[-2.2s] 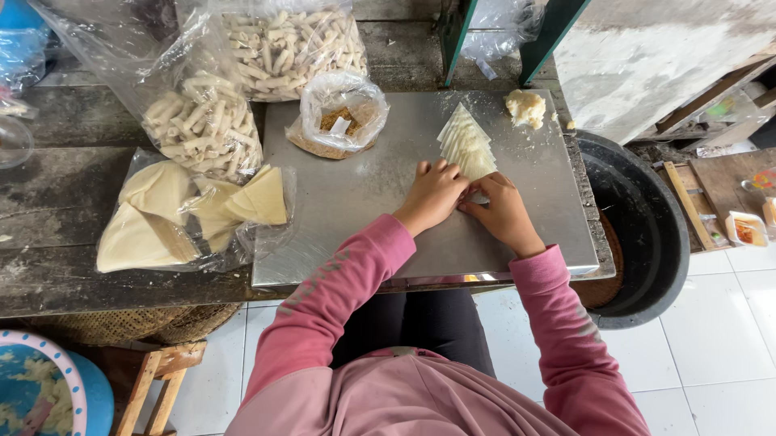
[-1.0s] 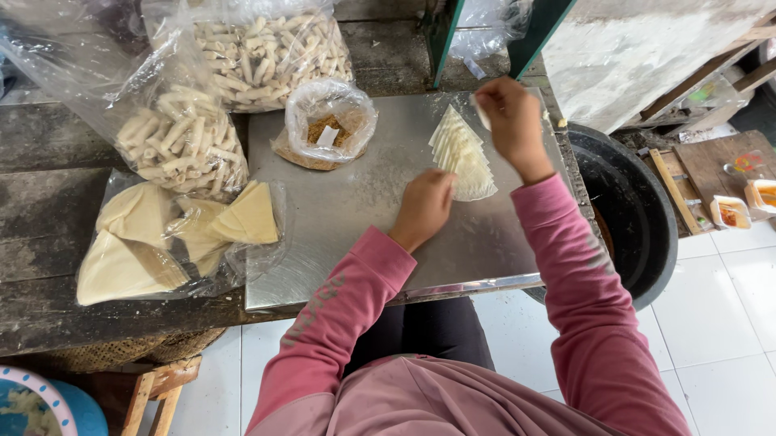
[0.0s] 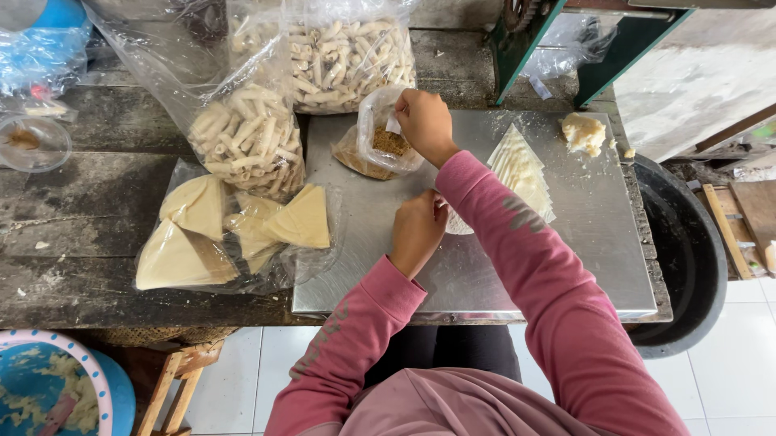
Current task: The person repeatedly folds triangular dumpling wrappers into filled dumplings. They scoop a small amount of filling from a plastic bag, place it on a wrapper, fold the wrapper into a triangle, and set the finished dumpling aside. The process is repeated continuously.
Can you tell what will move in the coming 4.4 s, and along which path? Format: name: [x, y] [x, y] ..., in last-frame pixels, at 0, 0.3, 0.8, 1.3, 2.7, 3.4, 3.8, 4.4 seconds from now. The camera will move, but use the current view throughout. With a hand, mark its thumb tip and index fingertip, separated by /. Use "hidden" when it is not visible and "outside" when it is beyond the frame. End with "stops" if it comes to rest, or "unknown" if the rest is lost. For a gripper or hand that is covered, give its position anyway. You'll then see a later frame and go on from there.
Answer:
small white plastic scoop: [393, 125] [391, 135] [410, 132] [447, 190] [483, 192] [398, 144] stops
left hand: [446, 205]/[443, 202] [445, 207]/[441, 203] [445, 210]/[441, 210] [440, 221]/[439, 215] [439, 223]/[437, 220] [450, 229]/[449, 218] [452, 232]/[452, 228] [454, 243]/[453, 235]
right hand: [400, 114]/[400, 110] [394, 131]/[396, 130] [411, 124]/[415, 123] [452, 183]/[457, 182] [482, 189]/[487, 186] [489, 220]/[494, 211] [484, 234]/[489, 231] [468, 239]/[459, 227]

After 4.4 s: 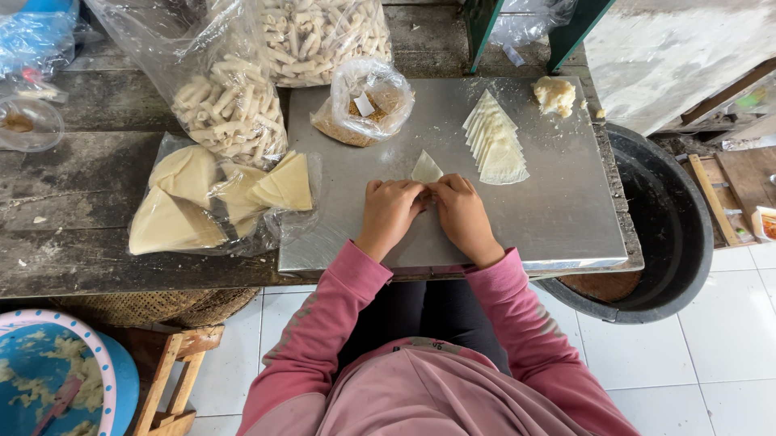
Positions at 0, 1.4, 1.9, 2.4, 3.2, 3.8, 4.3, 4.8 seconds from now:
triangular dumpling wrapper: [426, 173] [425, 169] [425, 176] [427, 173] [429, 175] [427, 164] [430, 153] hidden
left hand: [424, 202]/[422, 194] [424, 184]/[416, 178] [421, 180]/[415, 178] [426, 178]/[416, 177] [423, 180]/[422, 175] [417, 154]/[411, 142] [427, 163]/[422, 154] outside
right hand: [437, 197]/[428, 185] [431, 180]/[437, 177] [429, 183]/[438, 177] [431, 175]/[439, 169] [435, 177]/[438, 170] [432, 153]/[443, 145] [462, 130]/[469, 127] [505, 163]/[511, 156]

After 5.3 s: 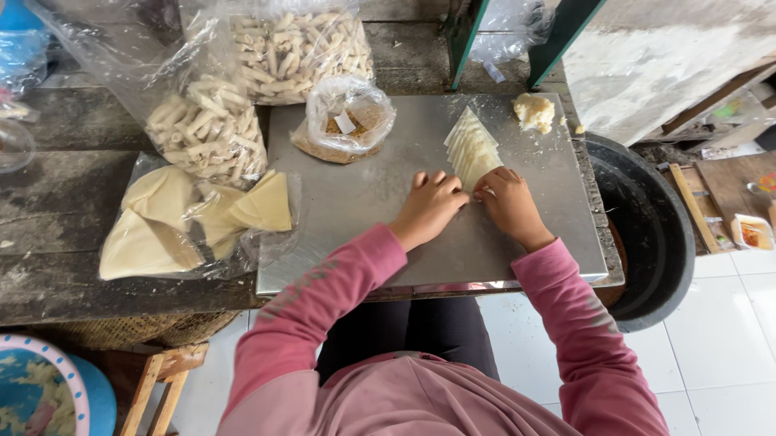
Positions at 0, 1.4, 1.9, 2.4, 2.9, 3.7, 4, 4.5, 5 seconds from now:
triangular dumpling wrapper: [481, 173] [411, 194] [406, 197] [404, 200] [407, 194] stops
small white plastic scoop: [344, 122] [344, 122] [338, 111] [341, 123] [345, 125] [409, 196] [410, 193] [375, 158] [342, 123]
left hand: [457, 203]/[464, 202] [401, 187]/[389, 172] [390, 190]/[386, 173] [387, 191]/[384, 174] [388, 187]/[383, 179] [390, 197]/[388, 195] stops
right hand: [478, 194]/[478, 189] [353, 126]/[360, 122] [350, 110]/[347, 108] [345, 112]/[339, 108] [349, 120]/[347, 116] [416, 187]/[413, 181] [418, 188]/[413, 183] [430, 163]/[427, 161] [409, 147]/[412, 140]

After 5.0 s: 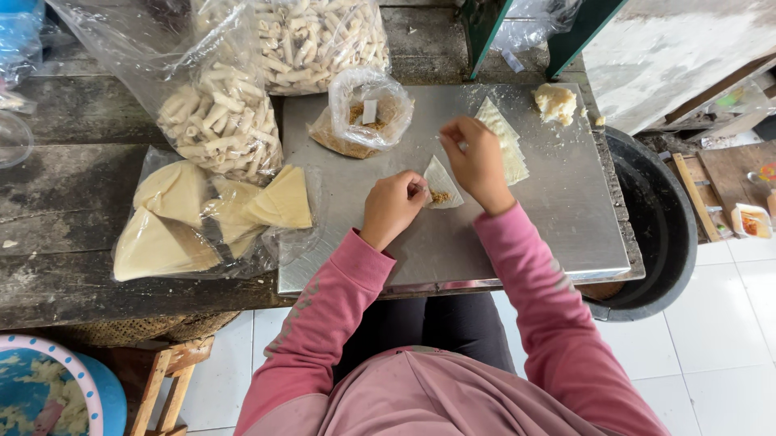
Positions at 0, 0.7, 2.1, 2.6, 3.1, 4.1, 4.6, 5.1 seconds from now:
triangular dumpling wrapper: [440, 187] [441, 184] [434, 178] [436, 182] [437, 185] [437, 181] [432, 168] [437, 163]
left hand: [425, 191]/[423, 186] [436, 193]/[428, 181] [430, 186]/[424, 181] [435, 195]/[427, 192] [436, 193]/[428, 188] [433, 186]/[429, 180] [425, 161]/[416, 153] [437, 171]/[428, 161]
right hand: [443, 139]/[446, 132] [459, 199]/[467, 198] [435, 189]/[439, 184] [443, 200]/[446, 192] [442, 192]/[445, 186] [442, 186]/[444, 178] [436, 162]/[445, 151] [470, 115]/[479, 117]

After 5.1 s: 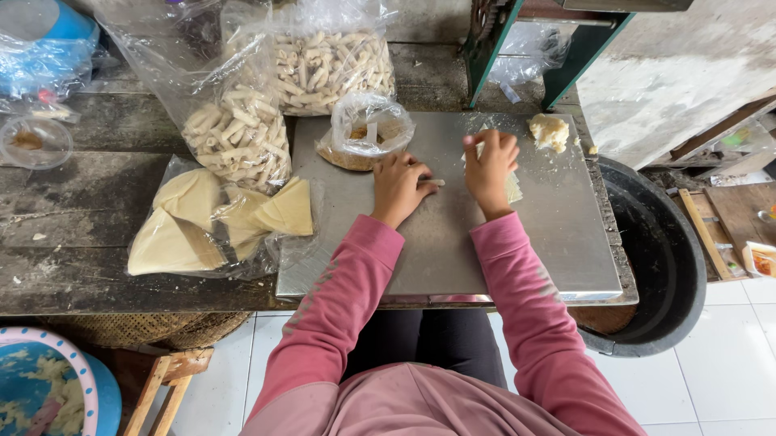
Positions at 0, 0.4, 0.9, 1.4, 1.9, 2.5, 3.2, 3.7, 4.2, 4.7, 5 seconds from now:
triangular dumpling wrapper: hidden hidden [493, 186] [495, 169] [498, 173] [503, 182] [445, 185] [432, 194] [430, 195] [429, 195] [438, 190]
small white plastic scoop: [371, 131] [371, 131] [371, 131] [371, 131] [371, 131] [371, 131] [371, 131] [371, 131] [368, 133] [368, 135] [396, 127]
left hand: [433, 189]/[425, 179] [341, 86]/[354, 86] [345, 110]/[343, 103] [471, 192]/[479, 187] [474, 192]/[481, 189] [481, 194]/[485, 184] [430, 183]/[420, 179] [425, 194]/[423, 186] [420, 191]/[417, 187] [426, 195]/[418, 182] [424, 196]/[418, 184]
right hand: [465, 139]/[475, 142] [491, 134]/[501, 138] [484, 210]/[486, 191] [487, 210]/[491, 189] [488, 197]/[493, 187] [513, 168]/[513, 164] [448, 170]/[445, 166] [381, 118]/[386, 113] [372, 127]/[371, 123] [374, 131]/[376, 130] [403, 120]/[406, 117]

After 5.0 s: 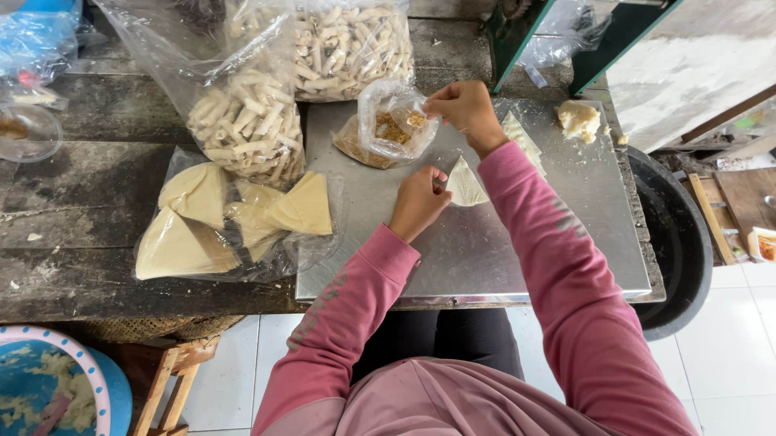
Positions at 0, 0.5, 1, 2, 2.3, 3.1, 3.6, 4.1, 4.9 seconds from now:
small white plastic scoop: [420, 116] [462, 188] [476, 190] [404, 132] stops
left hand: [449, 192]/[442, 178] [448, 194]/[441, 184] [446, 196]/[440, 183] [444, 188]/[443, 179] [458, 193]/[454, 183] [465, 197]/[462, 193] [456, 195]/[459, 195] [463, 185]/[456, 179] [463, 181]/[455, 177]
right hand: [427, 109]/[430, 106] [469, 177]/[473, 175] [483, 182]/[486, 178] [426, 113]/[431, 114] [488, 183]/[493, 174] [477, 200]/[474, 194] [469, 209]/[470, 195] [467, 190]/[476, 180] [467, 184]/[473, 178]

